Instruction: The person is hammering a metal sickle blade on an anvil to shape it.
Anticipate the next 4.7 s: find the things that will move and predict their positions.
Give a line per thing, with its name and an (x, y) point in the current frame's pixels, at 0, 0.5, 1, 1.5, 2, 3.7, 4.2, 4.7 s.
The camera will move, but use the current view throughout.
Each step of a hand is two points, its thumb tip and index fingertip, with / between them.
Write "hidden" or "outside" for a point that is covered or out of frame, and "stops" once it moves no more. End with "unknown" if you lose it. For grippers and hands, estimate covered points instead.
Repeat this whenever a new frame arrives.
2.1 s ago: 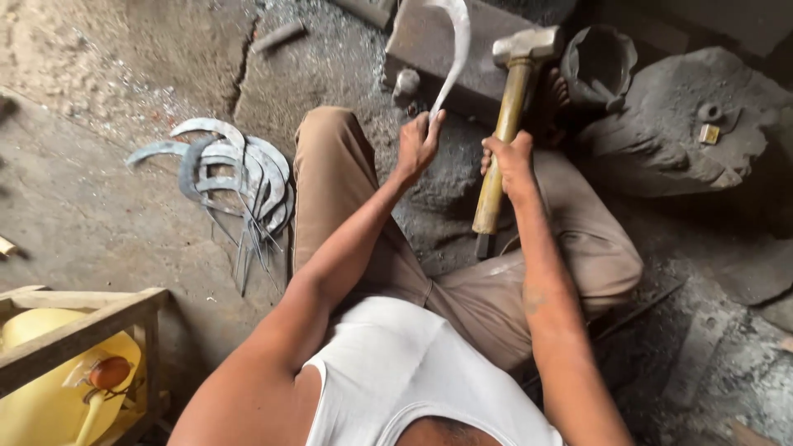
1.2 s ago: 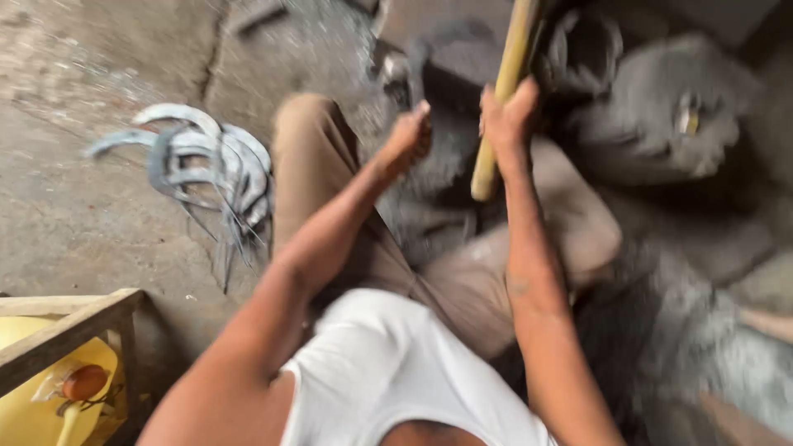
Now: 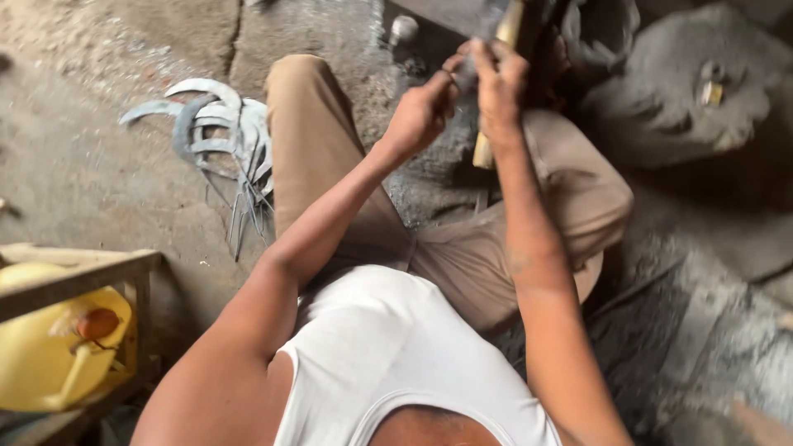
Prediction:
curved metal sickle blade: (477, 31) (452, 46) (417, 38) (414, 37) (418, 47) (423, 81) (346, 100) (376, 132)
hammer with yellowish handle: (498, 68) (476, 102) (488, 87) outside (494, 83) (512, 121) (541, 111) (541, 111)
left hand: (445, 95)/(446, 86) (425, 59)/(426, 65) (401, 69)/(411, 80) (404, 65)/(415, 77) (407, 73)/(416, 78) (395, 95)/(395, 99) (328, 56)/(338, 62) (367, 90)/(368, 114)
right hand: (476, 42)/(465, 50) (520, 66)/(521, 58) (477, 74)/(475, 81) (524, 26)/(550, 18) (484, 96)/(495, 90) (501, 75)/(504, 81) unknown

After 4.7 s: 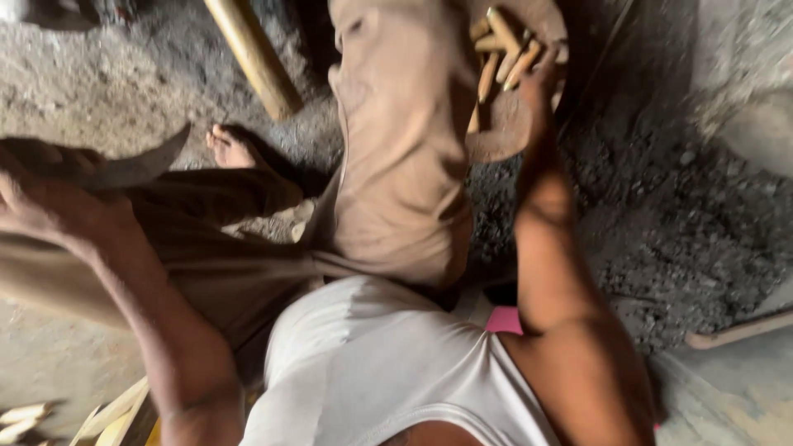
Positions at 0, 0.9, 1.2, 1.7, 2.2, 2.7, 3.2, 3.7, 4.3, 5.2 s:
curved metal sickle blade: (87, 167) (190, 208) (282, 238) (278, 227) (286, 223) (259, 205) (238, 239) (136, 318) (209, 236) (99, 219)
hammer with yellowish handle: (248, 52) (248, 52) (248, 52) (248, 52) (248, 52) (248, 52) (248, 52) (248, 52) outside outside
left hand: outside/(47, 166) (160, 268)/(175, 247) (255, 285)/(263, 284) (265, 274)/(260, 281) (280, 260)/(279, 269) (270, 230)/(277, 222) (253, 255)/(251, 252) (135, 144)/(93, 131) outside (11, 2)/(18, 44)
right hand: (519, 68)/(558, 39) outside outside outside unknown

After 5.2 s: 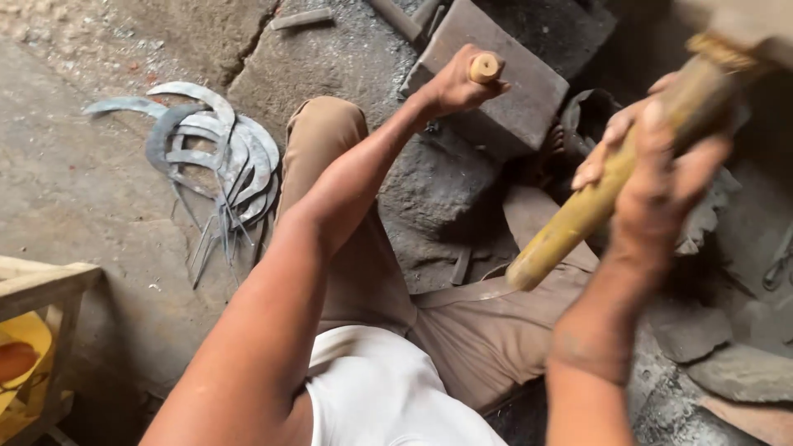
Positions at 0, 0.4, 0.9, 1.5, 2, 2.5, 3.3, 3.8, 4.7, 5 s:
curved metal sickle blade: (422, 140) (413, 106) hidden hidden (413, 178) (456, 164) (476, 181) (477, 211) stops
hammer with yellowish handle: (644, 149) (519, 184) (504, 163) (510, 171) (591, 335) (608, 345) (625, 411) (593, 413) (629, 433) outside
short wooden sickle handle: (484, 69) (474, 98) (469, 93) (473, 89) (489, 105) (481, 99) (496, 110) (499, 159) stops
short steel chisel: (302, 19) (302, 19) (302, 19) (302, 19) (302, 19) (302, 19) (302, 19) (335, 30) (484, 84) (667, 149)
left hand: (506, 89)/(481, 88) (492, 105)/(481, 105) (497, 109)/(484, 107) (495, 106)/(481, 105) (512, 105)/(499, 109) (495, 96)/(488, 98) (511, 91)/(505, 84) (374, 37)/(377, 36) (458, 35)/(468, 41) (537, 107)/(542, 96)
right hand: (651, 111)/(650, 104) (511, 134)/(520, 133) (491, 145)/(505, 149) (497, 150)/(505, 156) (562, 311)/(573, 304) (580, 319)/(594, 317) (592, 390)/(616, 397) (581, 407)/(595, 412) (549, 403)/(573, 400) (547, 405)/(571, 407)

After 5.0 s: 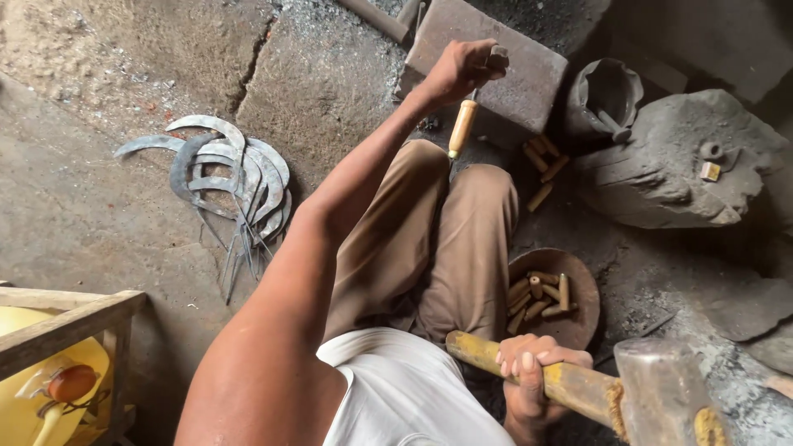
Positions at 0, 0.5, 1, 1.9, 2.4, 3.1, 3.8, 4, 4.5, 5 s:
curved metal sickle blade: (447, 177) (447, 177) (447, 177) (447, 177) (412, 216) (408, 197) (419, 207) (421, 209) (414, 205) (406, 200)
hammer with yellowish handle: (576, 387) (565, 380) (677, 378) (536, 236) (578, 156) (488, 130) (487, 137) (488, 133) (533, 124) (505, 145)
short wooden sickle handle: (461, 128) (461, 128) (461, 128) (461, 128) (445, 137) (450, 108) (435, 146) (465, 119) (470, 105) (460, 109)
short steel chisel: (494, 57) (486, 67) (483, 72) (331, 49) (287, 47) stops
left hand: (499, 72)/(500, 60) (496, 76)/(496, 64) (495, 82)/(494, 71) (377, 39)/(366, 37) (461, 140)/(446, 137) (466, 115)/(452, 118) (444, 145)/(431, 146) (464, 123)/(448, 128) (472, 115)/(455, 116) (470, 116)/(455, 119)
right hand: (526, 355)/(549, 354) (511, 352)/(531, 350) (668, 342)/(676, 333) (511, 234)/(523, 236) (591, 154)/(551, 168) (492, 108)/(482, 138) (495, 108)/(485, 139) (494, 108)/(484, 135) (533, 120)/(516, 135) (507, 127)/(497, 154)

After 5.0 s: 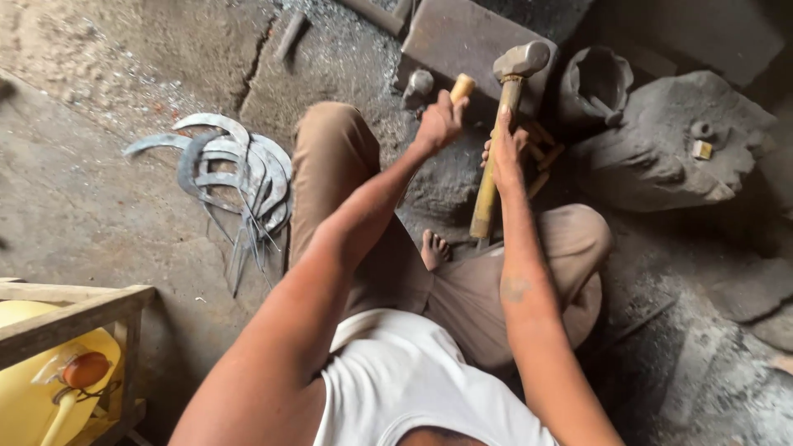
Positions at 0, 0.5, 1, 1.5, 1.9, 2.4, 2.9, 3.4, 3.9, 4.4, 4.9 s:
curved metal sickle blade: (406, 188) (395, 158) (381, 117) (372, 106) (402, 197) (403, 195) (387, 186) (463, 55) (464, 31) (464, 36) (485, 54)
hammer with yellowish handle: (503, 130) (618, 122) (527, 131) (520, 168) (675, 61) (509, 113) (494, 130) (503, 133) (507, 121) (570, 58) (529, 77)
short wooden sickle handle: (458, 92) (442, 92) (436, 86) (434, 74) (448, 85) (452, 83) (429, 69) (313, 49) (448, 135) (440, 152) (434, 159)
left hand: (467, 102)/(451, 106) (476, 93)/(466, 99) (473, 95)/(469, 95) (468, 88)/(452, 78) (460, 92)/(457, 121) (460, 99)/(456, 117) (449, 89)/(434, 94) (344, 34)/(347, 39) (466, 147)/(453, 102) (455, 98)/(459, 127) (460, 109)/(458, 139)
right hand: (505, 111)/(495, 139) (659, 120)/(596, 126) (526, 114)/(509, 144) (529, 134)/(511, 159) (741, 22)/(663, 44) (509, 77)/(500, 111) (498, 92)/(487, 121) (498, 99)/(499, 127) (508, 95)/(501, 124) (556, 35)/(541, 59) (546, 29)/(536, 49)

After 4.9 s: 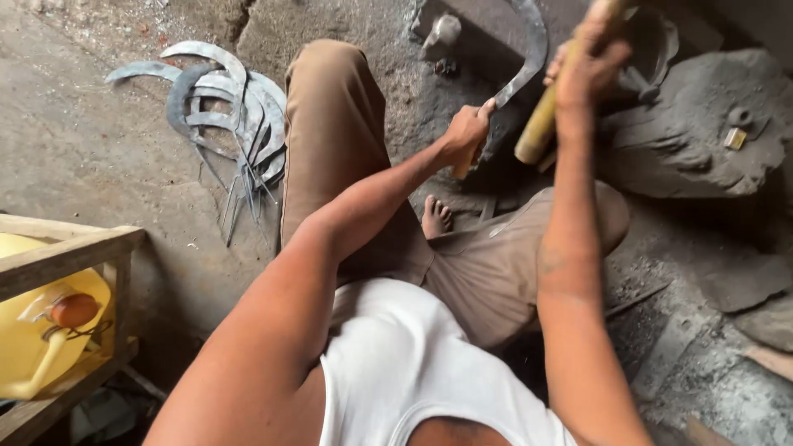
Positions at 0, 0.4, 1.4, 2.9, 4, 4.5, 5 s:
curved metal sickle blade: (537, 43) (516, 80) (523, 5) (490, 56) (486, 86) (437, 83) hidden
hammer with yellowish handle: (572, 68) (542, 61) (543, 85) (539, 86) (526, 116) (541, 134) (546, 124)
short wooden sickle handle: (467, 151) (465, 151) (460, 117) outside outside outside hidden
left hand: (491, 96)/(486, 128) (493, 95)/(482, 131) (487, 61)/(485, 81) (495, 48)/(481, 75) (480, 67)/(474, 76) (392, 10)/(390, 27) unknown
right hand: (600, 17)/(583, 38) (554, 15)/(551, 32) (521, 67)/(534, 73) (544, 70)/(527, 78) (510, 99)/(514, 100) (527, 120)/(538, 128) (528, 110)/(547, 114)

